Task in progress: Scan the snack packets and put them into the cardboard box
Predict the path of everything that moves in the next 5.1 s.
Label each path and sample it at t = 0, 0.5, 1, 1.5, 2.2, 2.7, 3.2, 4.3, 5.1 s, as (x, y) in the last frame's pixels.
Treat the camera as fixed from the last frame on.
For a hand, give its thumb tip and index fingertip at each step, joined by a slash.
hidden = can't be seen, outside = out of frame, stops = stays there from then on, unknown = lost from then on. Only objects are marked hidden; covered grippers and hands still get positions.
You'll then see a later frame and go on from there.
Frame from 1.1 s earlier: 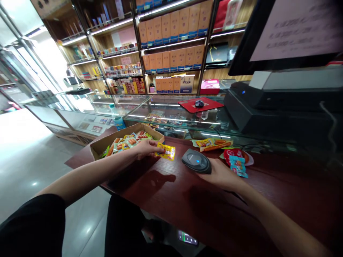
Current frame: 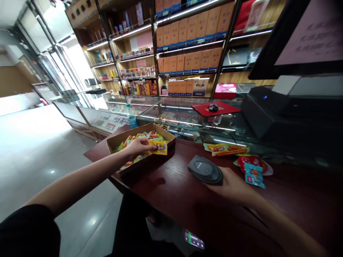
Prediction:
gray barcode scanner: (205, 171) (206, 167) (253, 172) (256, 163) (196, 156) (204, 153) (202, 155) (197, 161) (209, 155)
long yellow sausage packet: (229, 151) (229, 151) (231, 151) (234, 154) (175, 159) (179, 152) (175, 148) hidden (138, 144)
small yellow snack packet: (217, 148) (217, 148) hidden hidden (167, 168) (167, 163) (167, 163) (167, 163) (175, 165)
red curved sausage packet: (265, 168) (265, 168) (265, 168) (236, 167) (192, 167) (195, 163) stops
red curved sausage packet: (248, 163) (248, 163) (248, 163) (237, 170) (184, 170) (187, 169) stops
left hand: (158, 147)/(152, 146) (154, 140)/(150, 139) (223, 159)/(226, 149) (235, 161)/(228, 156) (177, 164)/(173, 163) (174, 156)/(171, 154) (170, 151)/(166, 150) (153, 146)/(152, 145) (170, 168)/(173, 160)
right hand: (206, 184)/(199, 173) (207, 180)/(203, 173) (252, 183)/(247, 172) (254, 173)/(246, 162) (195, 168)/(189, 157) (201, 164)/(199, 163) (199, 166)/(197, 161) (194, 171)/(192, 165) (206, 166)/(205, 163)

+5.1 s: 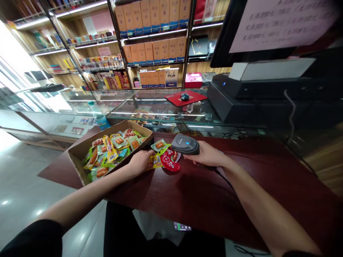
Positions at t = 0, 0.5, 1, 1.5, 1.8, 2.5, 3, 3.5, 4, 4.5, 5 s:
gray barcode scanner: (185, 145) (182, 148) (182, 149) (178, 151) (171, 155) (179, 149) (182, 148) (183, 148) (184, 147) (184, 148) (178, 152)
small yellow snack packet: (156, 161) (154, 147) (154, 146) (131, 138) hidden hidden hidden hidden hidden hidden hidden
green snack packet: hidden (147, 158) (147, 158) (147, 158) (147, 158) (148, 154) (151, 155) (157, 146) (160, 142) (154, 139) hidden
left hand: (151, 165)/(153, 156) (155, 148)/(150, 145) (155, 148)/(150, 145) (133, 139)/(128, 137) (110, 131)/(109, 129) (152, 157)/(152, 151) (146, 162)/(151, 157) (159, 145)/(155, 141) (160, 141)/(154, 138) (152, 138)/(148, 135) (102, 126)/(101, 127)
right hand: (183, 157)/(183, 153) (181, 161)/(177, 152) (181, 161)/(177, 153) (176, 163)/(171, 154) (169, 166)/(166, 159) (178, 161)/(174, 153) (180, 159)/(175, 150) (183, 160)/(178, 150) (184, 160)/(178, 151) (183, 160)/(178, 151) (177, 163)/(173, 156)

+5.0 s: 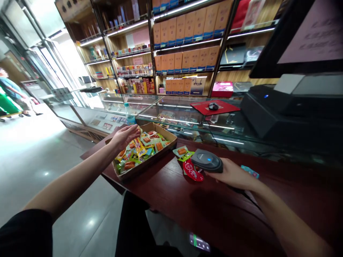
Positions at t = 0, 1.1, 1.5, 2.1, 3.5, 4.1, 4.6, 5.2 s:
gray barcode scanner: (206, 161) (219, 155) (217, 156) (218, 157) (211, 160) (228, 153) (230, 153) (235, 151)
red curved sausage packet: hidden (208, 163) (208, 163) (208, 163) (208, 163) (208, 163) (206, 160) (205, 154)
left hand: (137, 126)/(136, 126) (188, 159)/(183, 159) (188, 161)/(183, 157) (188, 157)/(184, 151) (150, 128)/(149, 126) (194, 149)/(191, 146) (203, 165)/(201, 155) (202, 160)/(204, 152)
right hand: (205, 173)/(199, 165) (217, 167)/(215, 163) (215, 168)/(214, 164) (216, 169)/(213, 162) (209, 171)/(205, 166) (225, 166)/(224, 163) (227, 165)/(225, 162) (231, 165)/(231, 164)

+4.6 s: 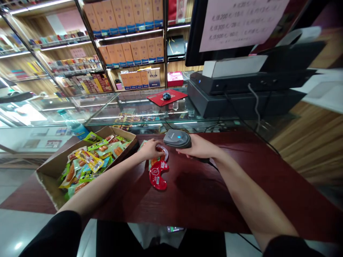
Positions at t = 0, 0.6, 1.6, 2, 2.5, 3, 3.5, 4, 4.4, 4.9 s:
gray barcode scanner: (177, 139) (181, 137) (168, 146) (166, 146) (166, 145) (165, 147) (170, 143) (171, 148) (159, 163) (158, 169)
green snack packet: (153, 163) (153, 163) (153, 163) (153, 163) (153, 163) (153, 163) (150, 155) (144, 147) (138, 148) (133, 149)
red curved sausage packet: (163, 151) (163, 144) (146, 139) (146, 141) (113, 132) (80, 152) stops
left hand: (164, 155)/(162, 146) (163, 150)/(164, 142) (147, 144)/(143, 142) (147, 145)/(142, 142) (110, 136)/(105, 136) (110, 151)/(104, 144) (146, 166)/(155, 156) (142, 144)/(145, 145) (137, 147)/(139, 145) (132, 150)/(136, 146)
right hand: (177, 152)/(176, 148) (179, 150)/(181, 149) (169, 156)/(165, 148) (167, 155)/(164, 149) (165, 157)/(163, 149) (163, 158)/(161, 150) (169, 154)/(167, 148) (167, 161)/(166, 156) (153, 176)/(152, 167) (152, 183)/(152, 173)

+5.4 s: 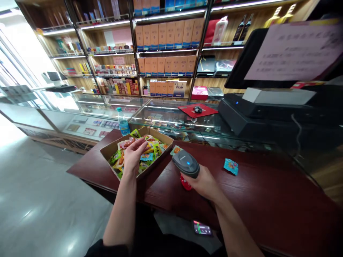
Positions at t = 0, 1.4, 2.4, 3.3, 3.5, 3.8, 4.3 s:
gray barcode scanner: (186, 163) (217, 177) (202, 166) (219, 171) (227, 176) (227, 180) (211, 179)
green snack packet: (176, 151) (176, 151) (176, 151) (178, 151) (178, 150) (191, 161) (186, 159)
red curved sausage packet: (185, 183) (186, 153) (167, 140) (148, 138) stops
left hand: (147, 142)/(144, 138) (191, 155)/(186, 152) (167, 141)/(160, 139) (184, 156)/(181, 148) (185, 157)/(182, 151) (190, 164)/(192, 160) (190, 160)/(187, 156)
right hand: (182, 173)/(181, 166) (216, 187)/(213, 179) (200, 176)/(198, 169) (217, 181)/(214, 172) (225, 186)/(222, 177) (225, 190)/(222, 180) (208, 187)/(206, 183)

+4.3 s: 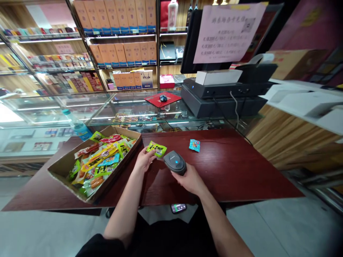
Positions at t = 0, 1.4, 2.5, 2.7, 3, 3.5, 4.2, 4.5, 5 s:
gray barcode scanner: (175, 163) (153, 159) (221, 162) (205, 158) (160, 151) (140, 153) (133, 190) (136, 204) (130, 189)
small blue snack packet: (195, 145) (195, 145) (194, 146) (180, 146) (146, 143) (126, 146) hidden hidden hidden
left hand: (157, 150)/(154, 147) (101, 139)/(98, 138) (194, 148)/(191, 144) (182, 147)/(177, 143) (149, 145)/(146, 141) (128, 147)/(127, 142) (138, 195)/(146, 186) (144, 210)/(147, 196) (140, 213)/(141, 195)
right hand: (173, 171)/(171, 168) (152, 167)/(151, 162) (218, 169)/(217, 164) (203, 166)/(202, 160) (159, 160)/(158, 154) (137, 164)/(136, 156) (136, 192)/(142, 172) unknown

